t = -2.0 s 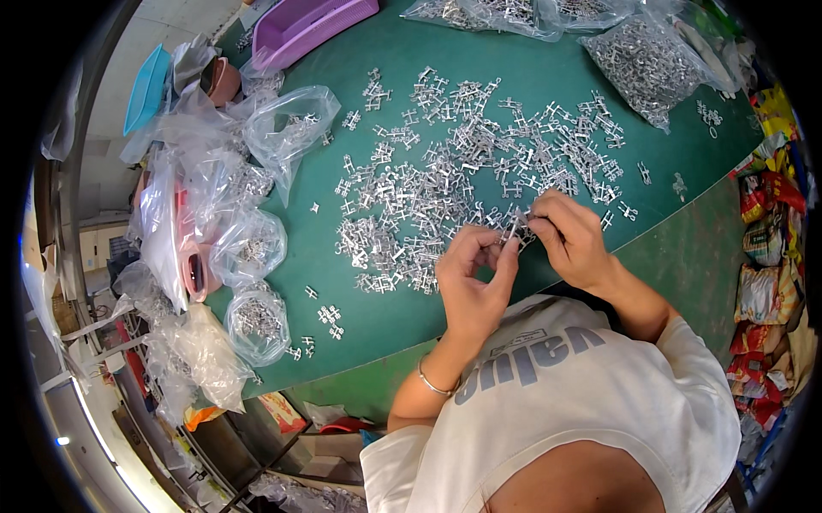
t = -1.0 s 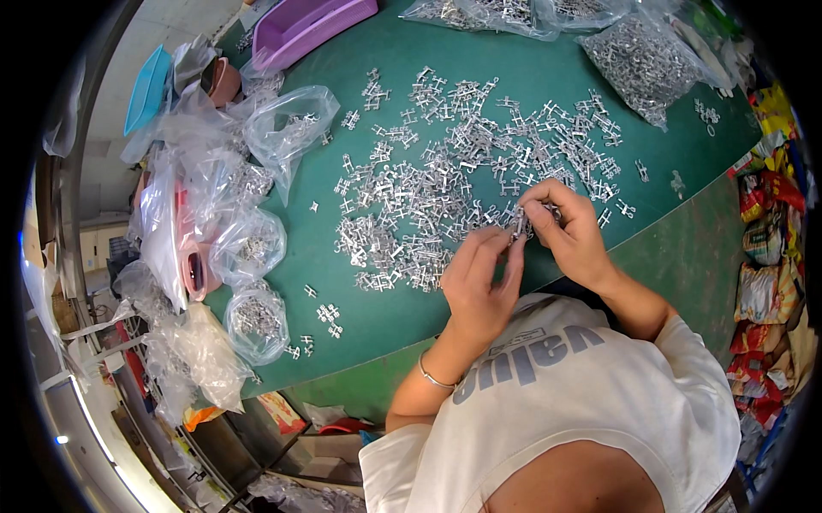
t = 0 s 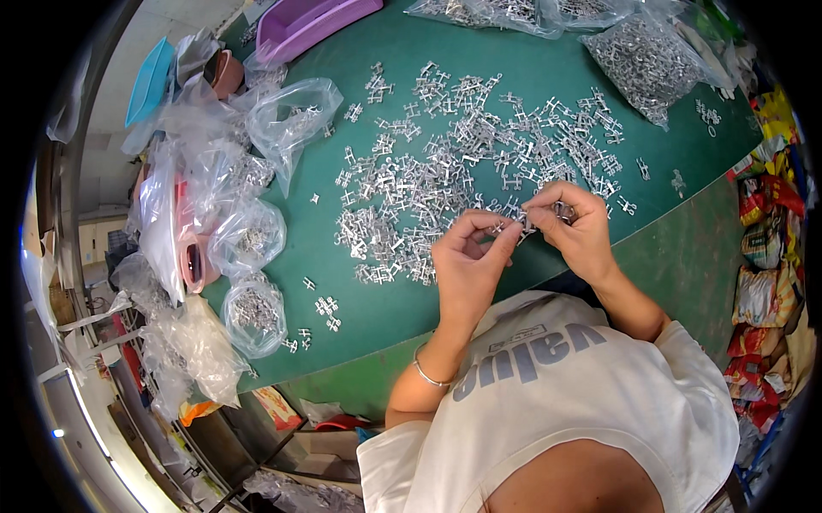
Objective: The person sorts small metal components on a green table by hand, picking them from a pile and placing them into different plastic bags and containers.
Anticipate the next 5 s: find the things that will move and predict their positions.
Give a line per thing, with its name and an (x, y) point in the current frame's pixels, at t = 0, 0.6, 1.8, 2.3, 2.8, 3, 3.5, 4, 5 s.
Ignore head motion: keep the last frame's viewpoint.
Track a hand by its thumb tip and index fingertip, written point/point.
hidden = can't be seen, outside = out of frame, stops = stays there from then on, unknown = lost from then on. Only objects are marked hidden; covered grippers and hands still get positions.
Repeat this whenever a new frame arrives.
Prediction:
tangled cluster of silver metal pieces: (524, 223) (523, 238) (505, 270) (518, 308) (531, 342) (526, 351) (529, 367) (518, 267) (559, 244)
left hand: (518, 231)/(511, 225) (511, 241)/(505, 239) (492, 283)/(490, 258) (503, 315)/(507, 316) (511, 340)/(516, 339) (523, 344)/(524, 345) (523, 355)/(526, 355) (508, 272)/(508, 272) (577, 322)/(577, 323)
right hand: (530, 213)/(530, 211) (529, 238)/(537, 233) (524, 267)/(523, 274) (527, 307)/(530, 305) (537, 342)/(542, 334) (527, 342)/(534, 335) (525, 363)/(534, 357) (518, 247)/(530, 273) (552, 225)/(564, 245)

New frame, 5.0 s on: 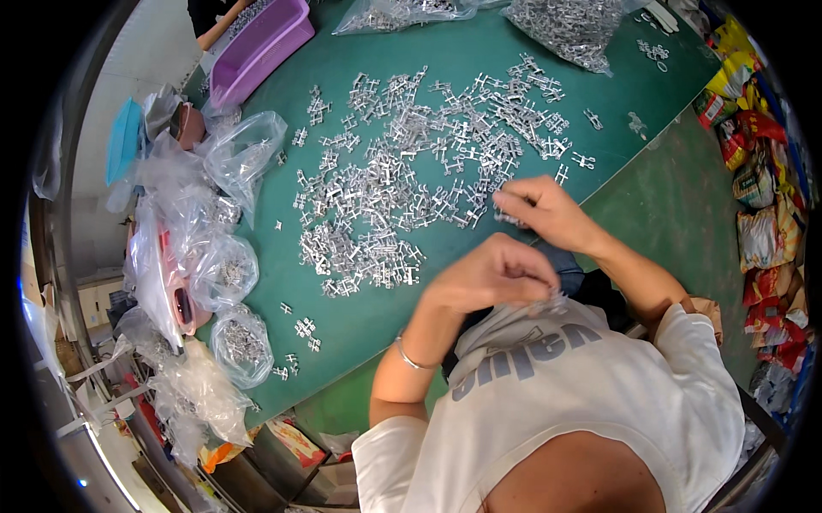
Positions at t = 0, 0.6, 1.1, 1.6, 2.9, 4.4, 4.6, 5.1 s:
tangled cluster of silver metal pieces: (510, 215) (550, 171) hidden hidden hidden hidden hidden hidden
handful of silver metal pieces: hidden (451, 198) (391, 191) (349, 198) (431, 184) (508, 190) (467, 151) (458, 151)
left hand: (547, 294)/(548, 296) (443, 203)/(447, 194) (388, 197)/(389, 187) (344, 196)/(342, 190) (434, 175)/(431, 159) (504, 158)/(510, 160) (488, 141)/(483, 146) (495, 147)/(485, 135)
right hand: (496, 197)/(518, 216) (547, 150)/(533, 161) outside (497, 139)/(491, 117) (532, 136)/(534, 134) (538, 153)/(537, 137) (569, 130)/(571, 111) (562, 146)/(568, 133)

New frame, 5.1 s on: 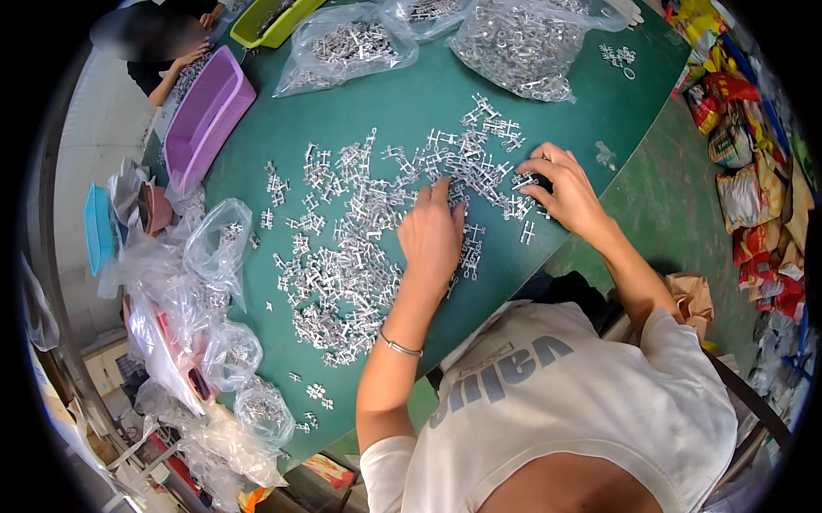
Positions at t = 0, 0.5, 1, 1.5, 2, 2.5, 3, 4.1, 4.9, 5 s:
handful of silver metal pieces: (422, 226) (412, 234) hidden hidden hidden (412, 297) (436, 335) (390, 360) (366, 400) (367, 399)
small bunch of silver metal pieces: (524, 183) (535, 154) (517, 178) (517, 208) (517, 200) (488, 222) (457, 283) hidden hidden hidden
left hand: (459, 205)/(447, 194) (409, 206)/(412, 205) (471, 231)/(452, 213) (466, 269)/(452, 251) (466, 272)/(446, 256) (427, 281)/(431, 278) (435, 310)/(446, 309) (396, 348)/(382, 347) (343, 389)/(353, 381) (350, 381)/(360, 375)
right hand: (528, 191)/(532, 177) (543, 157)/(529, 145) (520, 179)/(528, 174) (525, 219)/(526, 197) (513, 185)/(508, 187) (458, 234)/(449, 220) (443, 288)/(429, 280) (397, 328)/(376, 321) (381, 333)/(369, 333) (399, 319)/(384, 320)

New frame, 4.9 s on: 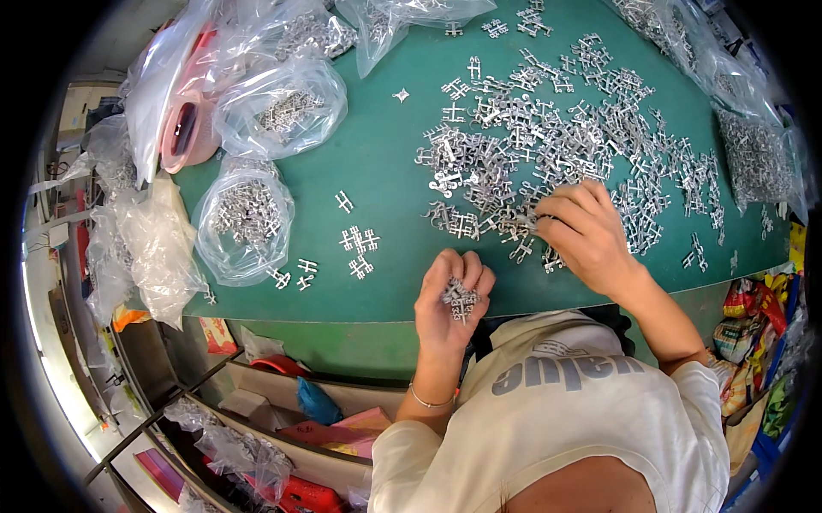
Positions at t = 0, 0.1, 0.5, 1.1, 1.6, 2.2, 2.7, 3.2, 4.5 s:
handful of silver metal pieces: (459, 299) (455, 297) (478, 262) (465, 265) (455, 240) (437, 205) (422, 177) hidden (475, 64)
left hand: (434, 263)/(458, 263) (452, 260)/(469, 261) (494, 241)/(487, 225) (486, 247)/(480, 240) (469, 225)/(455, 197) (429, 148)/(420, 138) (433, 169)/(429, 160) (502, 53)/(495, 35) (469, 24)/(493, 39)
right hand: (548, 234)/(545, 224) (571, 237)/(565, 225) (560, 232)/(562, 209) (573, 215)/(555, 194) (507, 211)/(494, 185) (479, 149)/(454, 109) (593, 181)/(588, 162) (552, 85)/(550, 72) (612, 48)/(607, 46)

